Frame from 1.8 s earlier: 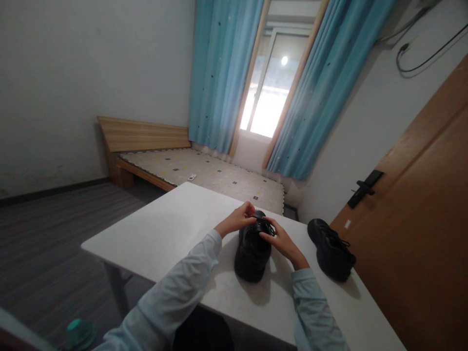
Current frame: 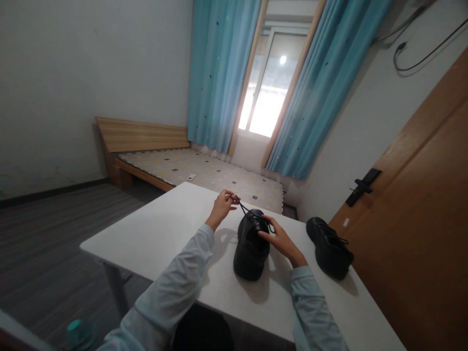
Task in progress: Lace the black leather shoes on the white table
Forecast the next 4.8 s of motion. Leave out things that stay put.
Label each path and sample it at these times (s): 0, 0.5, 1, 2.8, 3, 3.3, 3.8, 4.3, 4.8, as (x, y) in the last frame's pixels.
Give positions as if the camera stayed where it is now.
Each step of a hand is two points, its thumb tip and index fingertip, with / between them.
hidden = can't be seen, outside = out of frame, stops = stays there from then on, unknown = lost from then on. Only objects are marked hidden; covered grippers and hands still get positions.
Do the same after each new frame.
black shoelace: (241, 205) (236, 194) (255, 203) (252, 216) (252, 214) (255, 206) (249, 204) (242, 213) (235, 199)
left hand: (236, 196)/(234, 196) (235, 191)/(234, 188) (253, 206)/(257, 202) (247, 216)/(247, 216) (247, 214)/(247, 215) (247, 203)/(245, 206) (243, 206)/(242, 206) (237, 218)/(236, 219) (226, 193)/(227, 195)

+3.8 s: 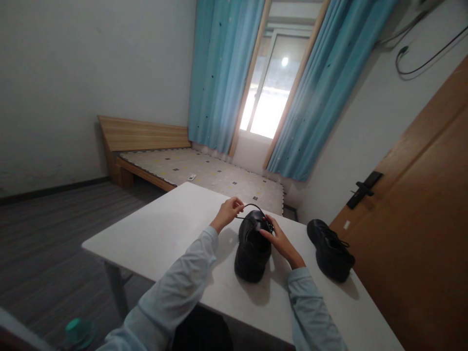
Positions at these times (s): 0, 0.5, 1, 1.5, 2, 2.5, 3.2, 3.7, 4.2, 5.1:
black shoelace: (250, 206) (243, 214) (238, 201) (222, 207) (231, 208) (240, 215) (229, 211) (236, 217) (235, 221) (211, 203)
left hand: (245, 207)/(243, 207) (238, 219)/(238, 220) (227, 194)/(229, 196) (203, 185)/(204, 190) (238, 192)/(235, 190) (250, 218)/(242, 221) (227, 189)/(224, 195) (241, 224)/(241, 218) (232, 225)/(236, 220) (213, 201)/(210, 200)

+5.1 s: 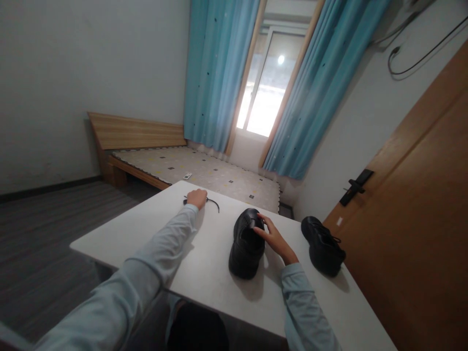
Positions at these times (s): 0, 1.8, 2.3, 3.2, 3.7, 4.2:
black shoelace: (205, 201) (188, 194) stops

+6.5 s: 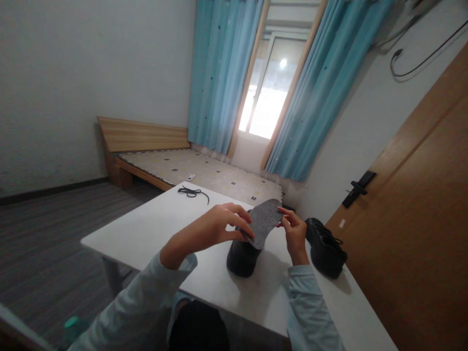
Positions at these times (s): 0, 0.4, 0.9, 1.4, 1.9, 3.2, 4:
gray insole: (261, 222) (252, 225) (250, 225) (234, 221) (195, 204) (181, 200) (170, 203)
left hand: (247, 239)/(254, 239) (236, 233)/(245, 237) (246, 222)/(245, 214) (229, 214)/(231, 212) (192, 197)/(195, 194) (192, 192)/(191, 191) (252, 267)/(252, 255)
right hand: (280, 216)/(278, 209) (269, 218)/(271, 206) (266, 219)/(269, 207) (263, 220)/(263, 212) (261, 224)/(258, 221) (262, 223)/(258, 222) (267, 218)/(259, 220)

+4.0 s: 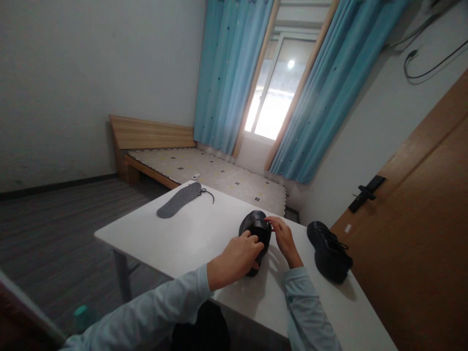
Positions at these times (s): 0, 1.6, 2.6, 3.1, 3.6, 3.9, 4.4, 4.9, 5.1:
black leather shoe: (254, 241) (183, 197) stops
black leather shoe: (330, 253) (330, 253) (330, 253) (331, 251) (325, 248) (323, 247) (284, 233) (257, 237) (251, 240)
left hand: (256, 266)/(257, 254) (175, 204)/(180, 199) (247, 237)/(251, 239) (244, 234)/(248, 237) (243, 232)/(246, 235) (242, 229)/(246, 232) (238, 219)/(242, 220) (240, 218)/(243, 219) (250, 220)/(253, 216)
right hand: (272, 218)/(265, 220) (267, 225)/(264, 228) (269, 228)/(266, 229) (307, 234)/(308, 230) (329, 247)/(329, 245) (329, 244)/(325, 237) (284, 224)/(282, 217) (249, 234)/(244, 232) (243, 242)/(238, 238)

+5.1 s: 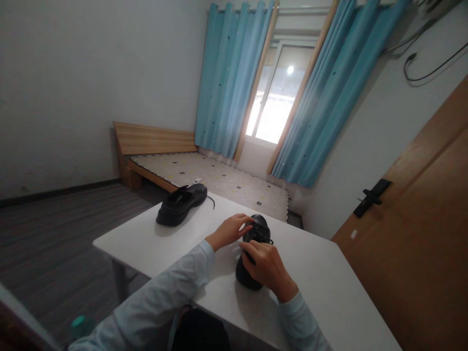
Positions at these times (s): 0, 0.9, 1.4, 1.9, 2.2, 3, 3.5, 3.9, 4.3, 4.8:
black shoelace: (261, 235) (256, 234) (255, 236) (261, 238) (266, 237) (276, 243) (259, 238) stops
left hand: (251, 228)/(255, 224) (256, 232)/(258, 230) (250, 223)/(255, 225) (255, 241)/(257, 230) (254, 241)/(257, 231) (254, 241)/(257, 232) (249, 220)/(247, 224) (233, 206)/(231, 207) (254, 232)/(254, 227) (254, 239)/(257, 233)
right hand: (245, 253)/(239, 248) (258, 237)/(253, 236) (259, 243)/(255, 242) (265, 233)/(265, 235) (277, 226)/(274, 230) (292, 223)/(291, 230) (262, 236)/(262, 236) (262, 243)/(258, 237) (260, 242)/(257, 238) (259, 239)/(258, 237)

